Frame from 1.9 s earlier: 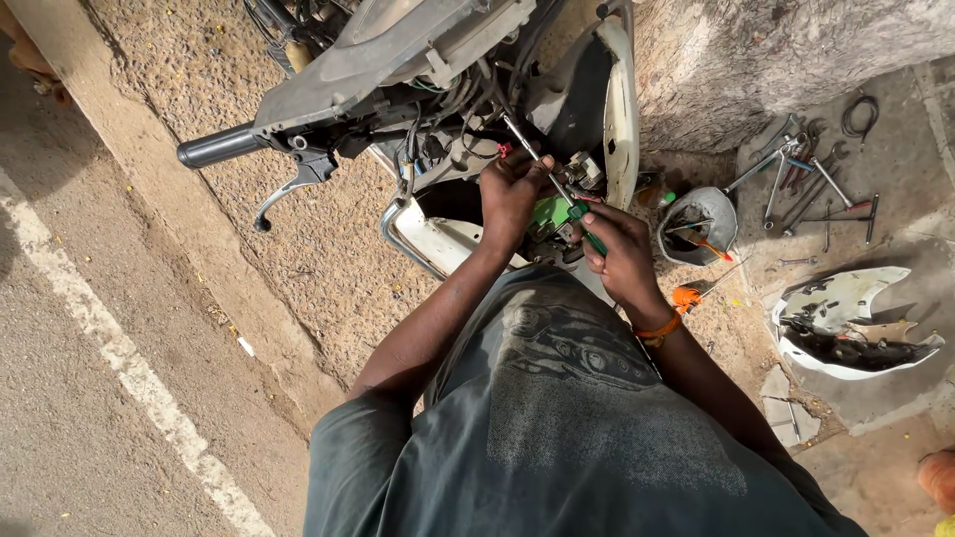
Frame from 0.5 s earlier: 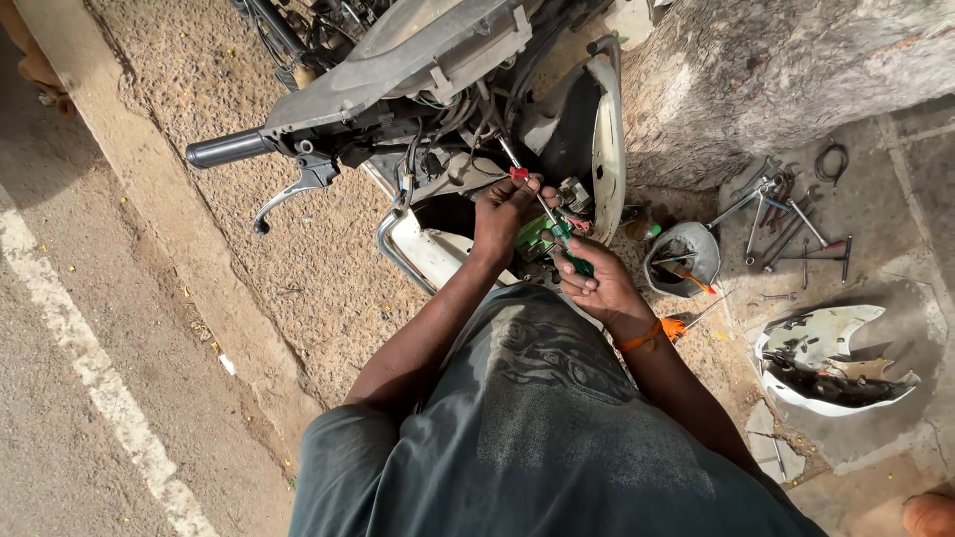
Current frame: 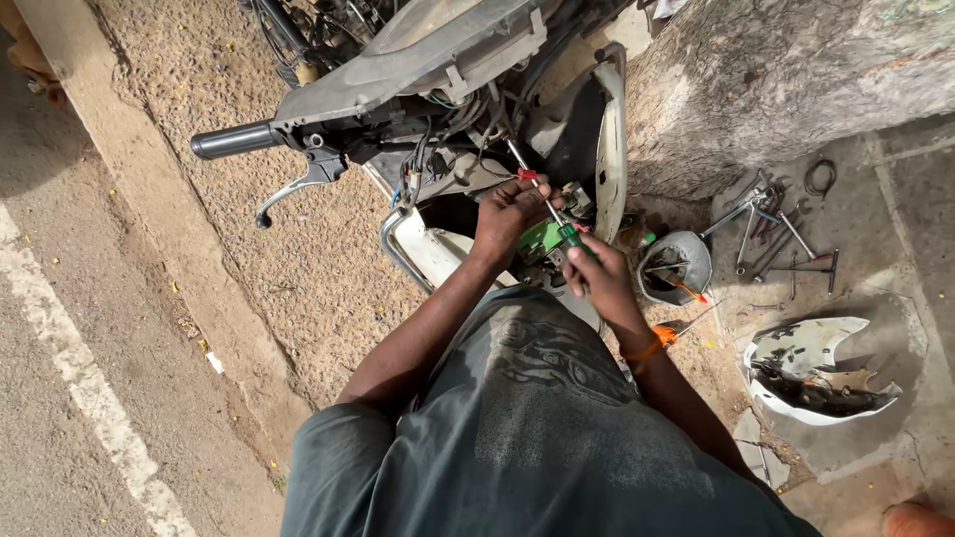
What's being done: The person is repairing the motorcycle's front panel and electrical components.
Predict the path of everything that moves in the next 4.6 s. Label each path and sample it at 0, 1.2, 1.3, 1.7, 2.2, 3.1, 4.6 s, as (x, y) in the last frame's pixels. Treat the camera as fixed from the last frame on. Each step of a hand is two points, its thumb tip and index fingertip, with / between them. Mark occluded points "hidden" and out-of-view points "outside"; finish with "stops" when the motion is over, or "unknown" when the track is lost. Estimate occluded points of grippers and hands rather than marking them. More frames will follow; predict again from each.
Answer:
left hand: (539, 186)/(546, 178) (548, 190)/(556, 183) (551, 191)/(556, 184) (553, 192)/(558, 184) (563, 194)/(569, 188) (567, 197)/(564, 186) (569, 200)/(566, 183)
right hand: (573, 246)/(569, 230) (569, 260)/(562, 228) (582, 251)/(588, 216) (581, 253)/(578, 222) (592, 260)/(576, 247) (597, 258)/(587, 245) (584, 256)/(587, 231)

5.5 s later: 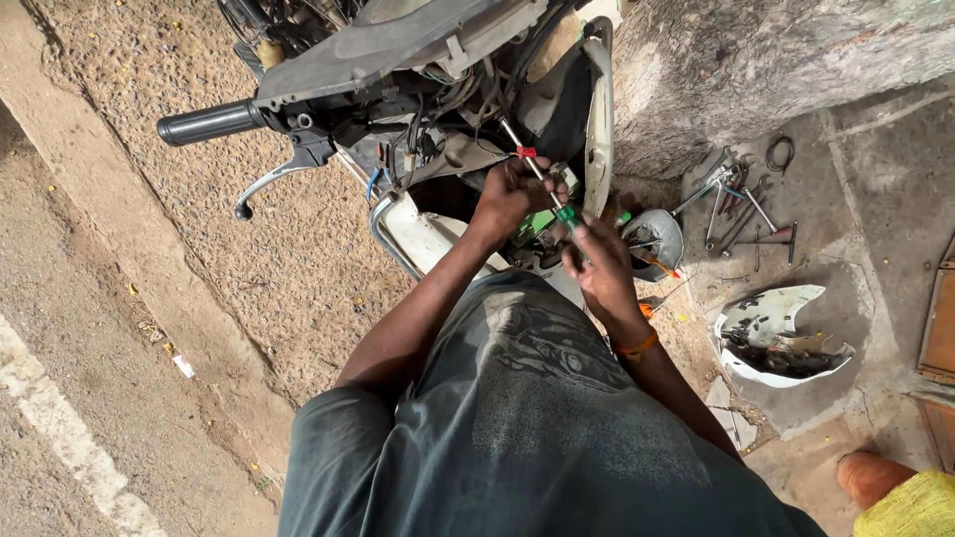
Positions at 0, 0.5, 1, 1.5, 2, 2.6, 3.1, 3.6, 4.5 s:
green-handled screwdriver: (555, 200) (555, 201) (550, 204) (550, 205) (548, 205) (551, 206) (546, 180) (569, 243) (500, 235)
red wire connector: (525, 152) (525, 152) (525, 152) (525, 152) (525, 152) (525, 152) (525, 152) (525, 134) (515, 107)
left hand: (547, 186)/(547, 166) (549, 182)/(542, 160) (550, 184)/(546, 168) (549, 185)/(543, 162) (549, 187)/(544, 167) (548, 187)/(547, 171) (547, 184)/(549, 166) (562, 212)/(566, 204) (506, 232)/(508, 223)
right hand: (577, 234)/(570, 209) (569, 240)/(566, 221) (572, 235)/(571, 215) (583, 232)/(567, 222) (567, 235)/(560, 220) (582, 227)/(562, 219) (539, 169)/(540, 150) (506, 130)/(516, 124) (501, 116)/(510, 123)

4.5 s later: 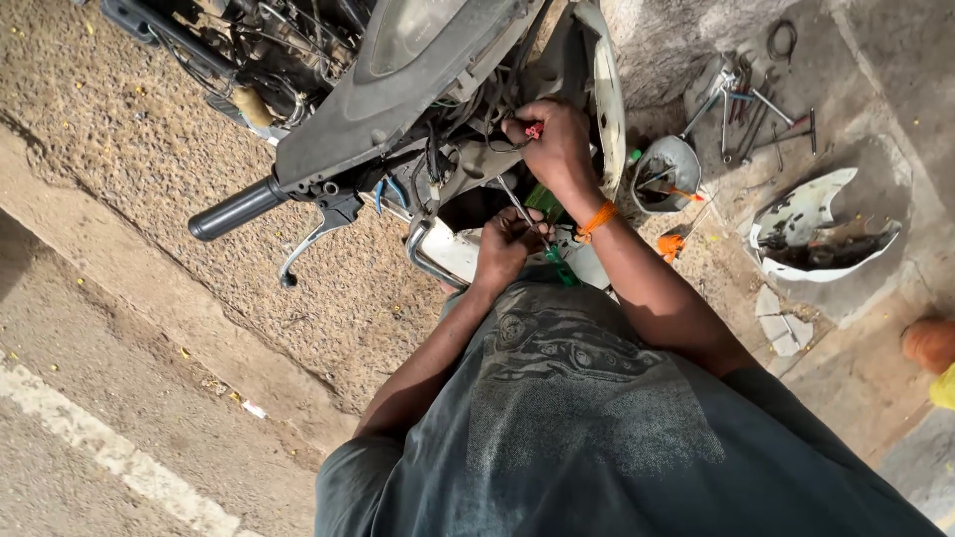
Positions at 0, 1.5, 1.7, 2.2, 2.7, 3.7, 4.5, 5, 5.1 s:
green-handled screwdriver: (537, 231) (526, 236) (525, 237) (525, 242) stops
red wire connector: (534, 131) (515, 141) (509, 146) (506, 139) (514, 136) (511, 141) (513, 142) (523, 137) (519, 137)
left hand: (543, 227)/(541, 217) (537, 240)/(536, 235) (536, 241)/(539, 233) (535, 241)/(537, 232) (531, 242)/(535, 234) stops
right hand: (508, 120)/(518, 124) (502, 133)/(516, 124) (501, 136)/(513, 131) (503, 133)/(506, 124) (500, 131)/(500, 130) (497, 128)/(507, 132) (501, 139)/(503, 121) (495, 121)/(509, 114) (500, 112)/(513, 121)

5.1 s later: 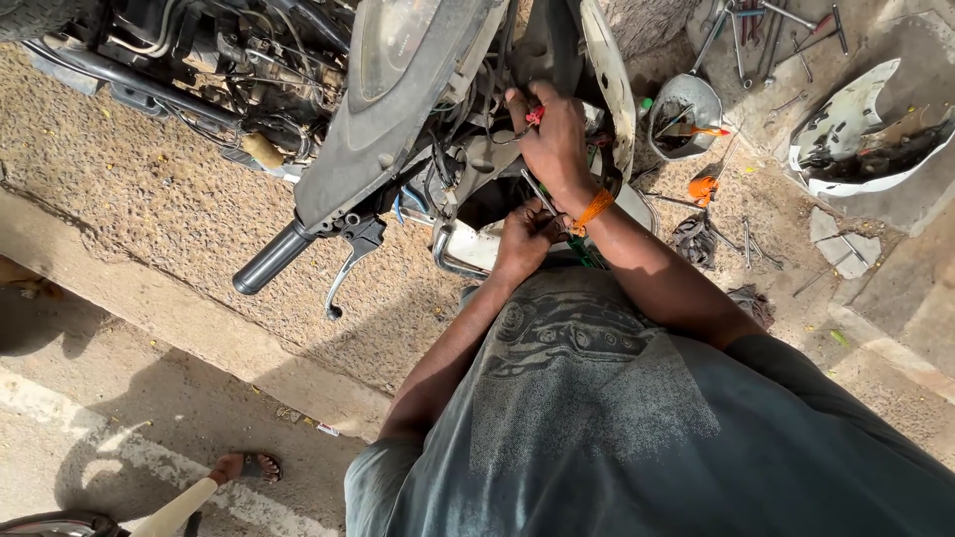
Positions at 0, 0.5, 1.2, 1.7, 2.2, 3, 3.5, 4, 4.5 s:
red wire connector: (534, 115) (530, 118) (556, 115) stops
left hand: (569, 221)/(568, 213) (564, 220)/(563, 215) (558, 232)/(563, 219) (558, 231)/(564, 219) (560, 233)/(564, 221) (557, 235)/(562, 226) stops
right hand: (509, 94)/(524, 99) (503, 114)/(508, 117) (509, 103)/(504, 113) (506, 109)/(503, 115) (506, 103)/(502, 114) (509, 110)/(509, 116) stops

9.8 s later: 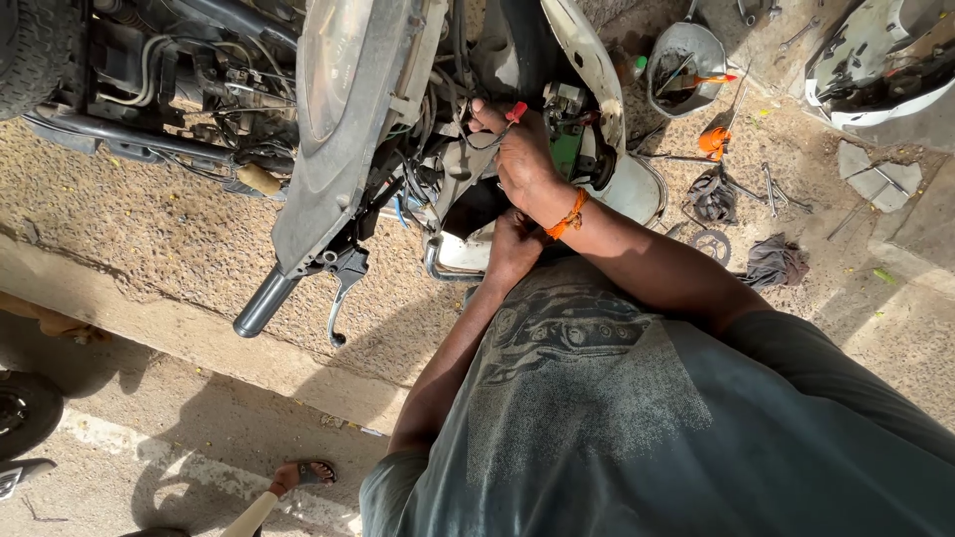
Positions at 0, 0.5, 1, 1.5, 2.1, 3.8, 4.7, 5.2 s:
green-handled screwdriver: hidden hidden hidden (553, 223) (542, 222) (580, 281) (668, 205) (668, 230)
red wire connector: (516, 112) (516, 112) (516, 112) (516, 112) (516, 112) (516, 112) (516, 112) (425, 187)
small metal bolt with washer: hidden hidden hidden (517, 107) (585, 145) hidden hidden hidden
left hand: (549, 231)/(552, 219) (547, 233)/(552, 221) (551, 234)/(555, 224) (560, 223)/(563, 218) (546, 220)/(545, 210) (562, 271)/(551, 254) (579, 200)/(558, 190) (456, 204)/(421, 172)
right hand: (479, 107)/(477, 117) (483, 107)/(480, 112) (485, 106)/(480, 116) (532, 109)/(528, 112) (607, 141)/(597, 141) (688, 261)/(687, 262) (689, 221)/(682, 227) (645, 216)/(659, 241)

